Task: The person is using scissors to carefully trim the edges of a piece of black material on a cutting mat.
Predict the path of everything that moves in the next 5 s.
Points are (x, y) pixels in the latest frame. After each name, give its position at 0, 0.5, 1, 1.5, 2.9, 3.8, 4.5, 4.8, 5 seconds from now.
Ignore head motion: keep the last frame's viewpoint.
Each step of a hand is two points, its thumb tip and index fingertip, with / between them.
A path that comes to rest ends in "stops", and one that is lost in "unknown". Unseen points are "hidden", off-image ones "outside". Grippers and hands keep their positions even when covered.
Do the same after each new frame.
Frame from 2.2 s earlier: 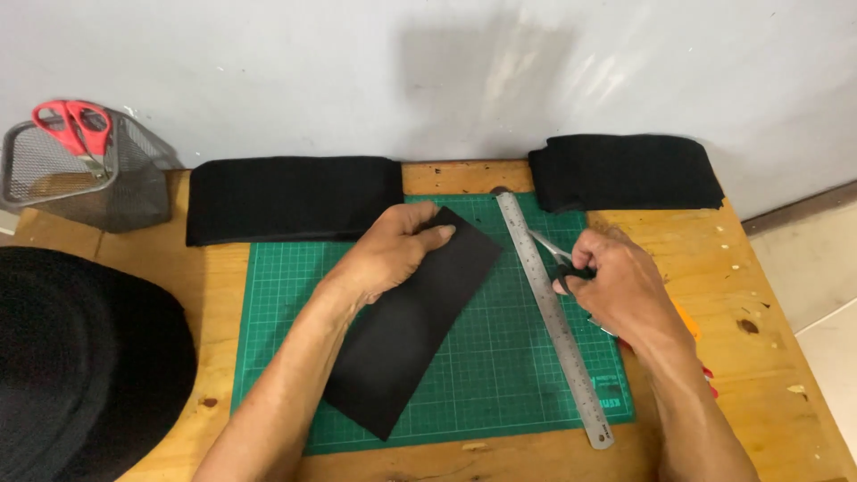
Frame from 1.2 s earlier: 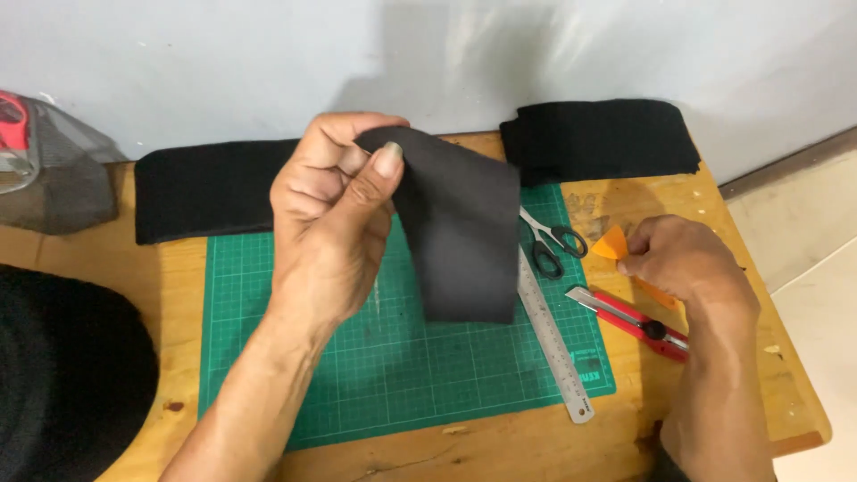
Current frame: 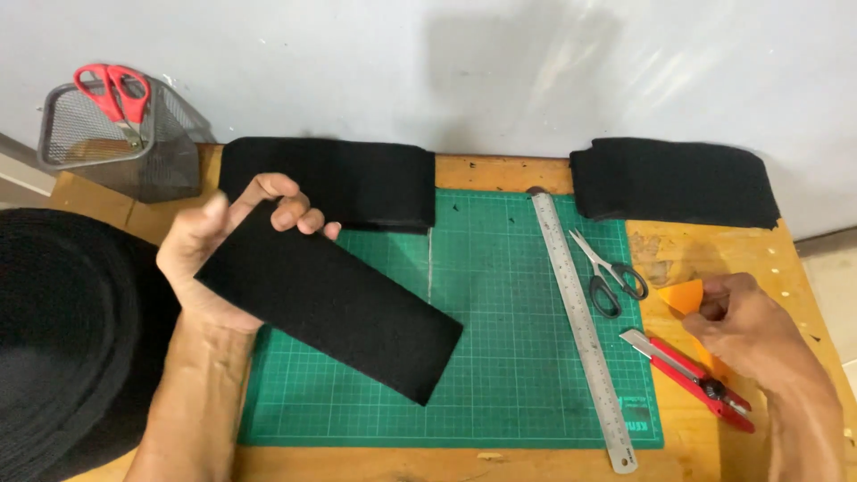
black rectangular fabric piece: (335, 303) (435, 345) (440, 343) (446, 335) (458, 310) (450, 334) (432, 322) (462, 342) (465, 344)
orange plastic scraper: (696, 316) (724, 307) (474, 315) (498, 324) (416, 346) (549, 403) (626, 374) (592, 338) (533, 316)
left hand: (216, 210)/(284, 191) (375, 279)/(378, 255) (407, 305)/(391, 253) (392, 305)/(386, 257) (401, 302)/(388, 257) (449, 366)/(447, 284) (421, 301)/(402, 260) (448, 314)/(441, 303) (446, 326)/(436, 272)
right hand: (690, 318)/(696, 297) (721, 305)/(713, 292) (519, 338)/(464, 314) (545, 331)/(510, 341) (439, 364)/(429, 364) (604, 439)/(548, 405) (640, 399)/(628, 373) (617, 376)/(589, 334) (557, 343)/(533, 312)

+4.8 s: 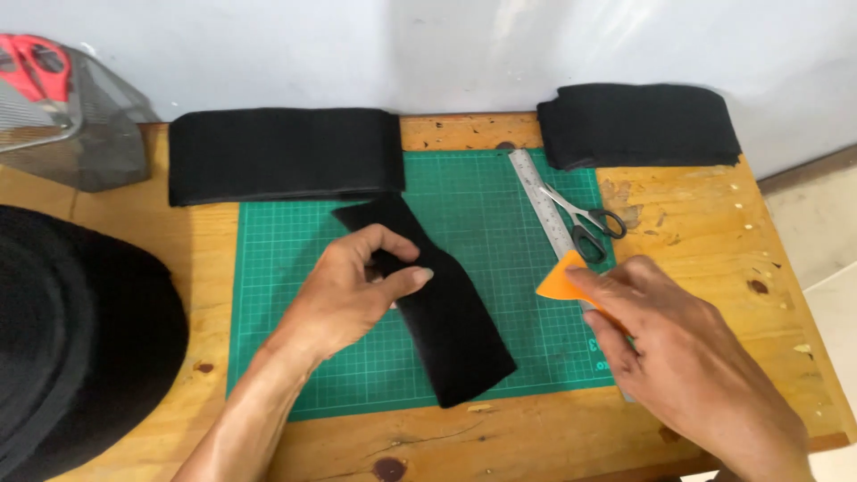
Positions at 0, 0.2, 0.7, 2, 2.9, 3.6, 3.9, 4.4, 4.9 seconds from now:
black rectangular fabric piece: (442, 301) (446, 303) (432, 271) (407, 276) (382, 232) (427, 272) (403, 261) (433, 262) (465, 237)
orange plastic scraper: (569, 281) (509, 264) (454, 235) (393, 243) (378, 263) (524, 353) (652, 299) (673, 226) (679, 234)
left hand: (426, 274)/(417, 264) (424, 286)/(411, 235) (416, 288)/(388, 222) (417, 353)/(373, 223) (406, 354)/(372, 232) (414, 358)/(375, 222) (407, 289)/(378, 222) (448, 225)/(408, 112) (475, 178)/(471, 137)
right hand: (595, 317)/(566, 279) (535, 290)/(510, 262) (480, 255)/(461, 236) (432, 267)/(416, 265) (420, 296)/(406, 291) (594, 403)/(523, 362) (676, 329)/(659, 299) (662, 251)/(666, 237) (591, 243)/(613, 224)

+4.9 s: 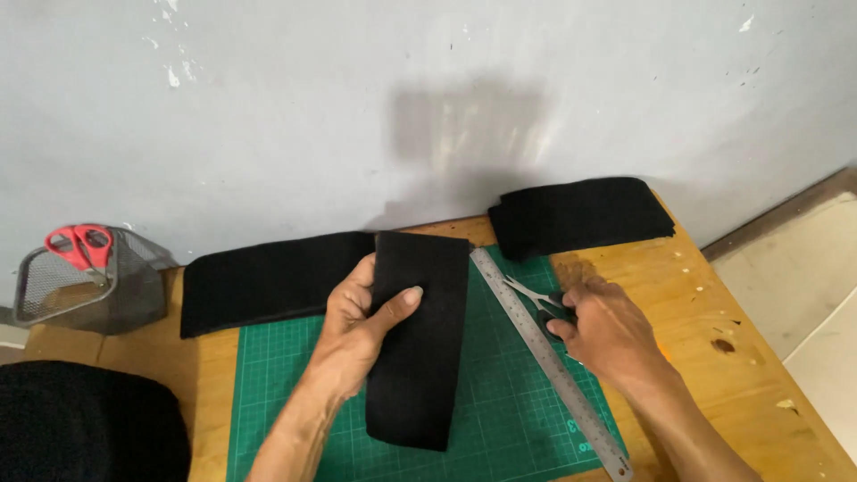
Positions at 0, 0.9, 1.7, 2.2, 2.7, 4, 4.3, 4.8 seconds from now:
black rectangular fabric piece: (418, 341) (440, 382) (440, 363) (444, 383) (445, 396) (415, 397) (418, 398) (423, 398)
small black-handled scissors: (544, 303) (522, 278) (516, 276) (520, 277) (494, 295) (461, 334) stops
left hand: (418, 292)/(415, 258) (453, 327)/(455, 306) (437, 309)/(452, 304) (449, 331)/(457, 311) (459, 323)/(463, 316) (434, 301)/(434, 312) (437, 308)/(436, 306) (439, 308)/(439, 302)
right hand: (551, 325)/(569, 304) (501, 325)/(528, 269) (490, 303)/(505, 280) (492, 310)/(523, 284) (471, 328)/(497, 302) (452, 366)/(435, 356) (451, 369)/(438, 372) (458, 359)/(437, 369)

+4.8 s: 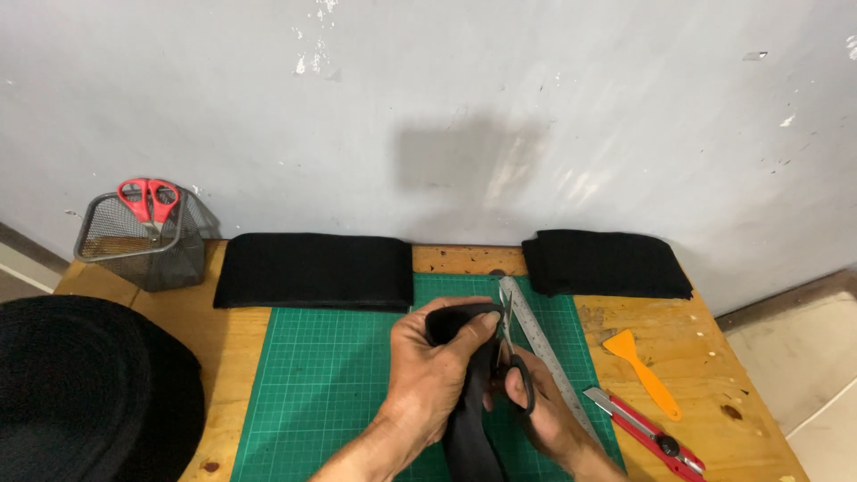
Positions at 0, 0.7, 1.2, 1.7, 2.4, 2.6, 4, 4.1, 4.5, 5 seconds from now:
black rectangular fabric piece: (470, 398) (448, 398) (449, 391) (464, 393) (484, 411) stops
right hand: (507, 366)/(473, 378) (488, 368)/(502, 386) (488, 374)/(510, 390) (490, 370)/(493, 384) (506, 379)/(462, 343) (505, 382)/(463, 342) (505, 380)/(469, 354) (506, 380)/(467, 353) (504, 378)/(468, 347) (503, 379)/(471, 367)

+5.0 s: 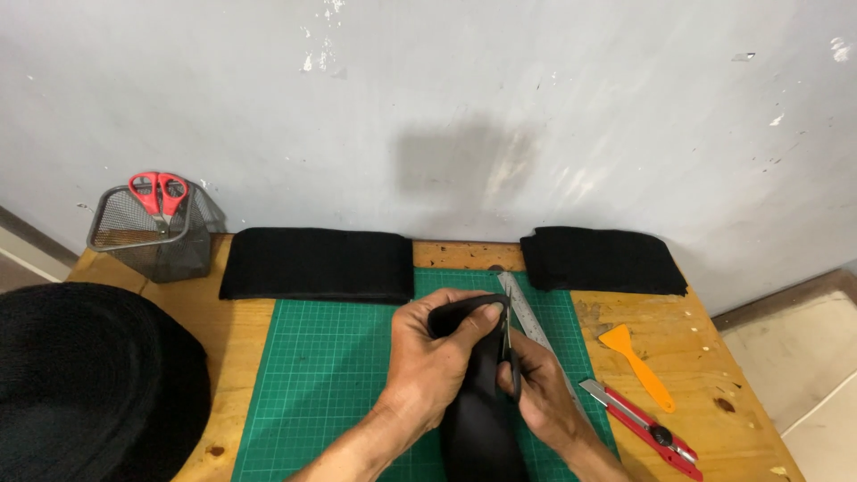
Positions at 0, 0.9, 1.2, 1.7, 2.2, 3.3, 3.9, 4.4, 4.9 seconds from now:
black rectangular fabric piece: (479, 394) (452, 397) (443, 397) (424, 397) (411, 398) (397, 400) (392, 399) (472, 377) (496, 374)
small black-handled scissors: (510, 345) (509, 349) (505, 350) (501, 353) (501, 354) (498, 358) (511, 349) (579, 312) (555, 313)
left hand: (497, 307)/(496, 303) (495, 311)/(497, 308) (490, 312)/(498, 305) (484, 316)/(491, 306) (477, 319)/(486, 313) (472, 325)/(481, 320) (472, 324)/(476, 319) (484, 297)/(480, 304) (485, 289)/(474, 306)
right hand: (501, 365)/(471, 356) (501, 369)/(475, 367) (500, 371)/(511, 391) (500, 374)/(508, 393) (496, 378)/(522, 395) (501, 377)/(505, 400) (515, 369)/(506, 395) (552, 343)/(550, 309) (525, 340)/(542, 314)

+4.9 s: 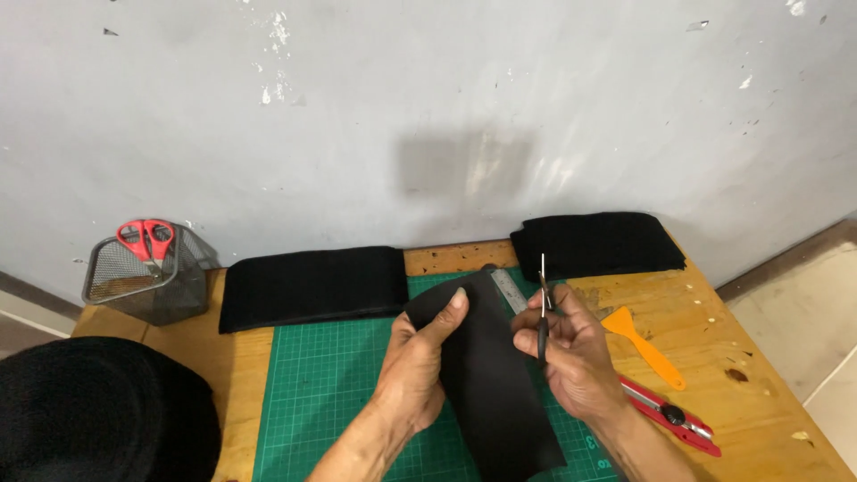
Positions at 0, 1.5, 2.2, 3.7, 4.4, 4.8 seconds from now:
black rectangular fabric piece: (491, 375) (424, 332) (413, 325) (371, 301) (383, 296) (383, 294)
small black-handled scissors: (545, 305) (541, 295) (558, 293) (507, 344) stops
left hand: (467, 292)/(460, 311) (532, 362)/(476, 344) (512, 340)/(499, 316) (478, 305)/(457, 324) (485, 312)/(472, 325) (485, 311)/(473, 325)
right hand: (519, 336)/(533, 308) (529, 320)/(542, 299) (531, 322)/(547, 302) (501, 367)/(503, 383) (505, 369)/(478, 371) (497, 371)/(473, 367)

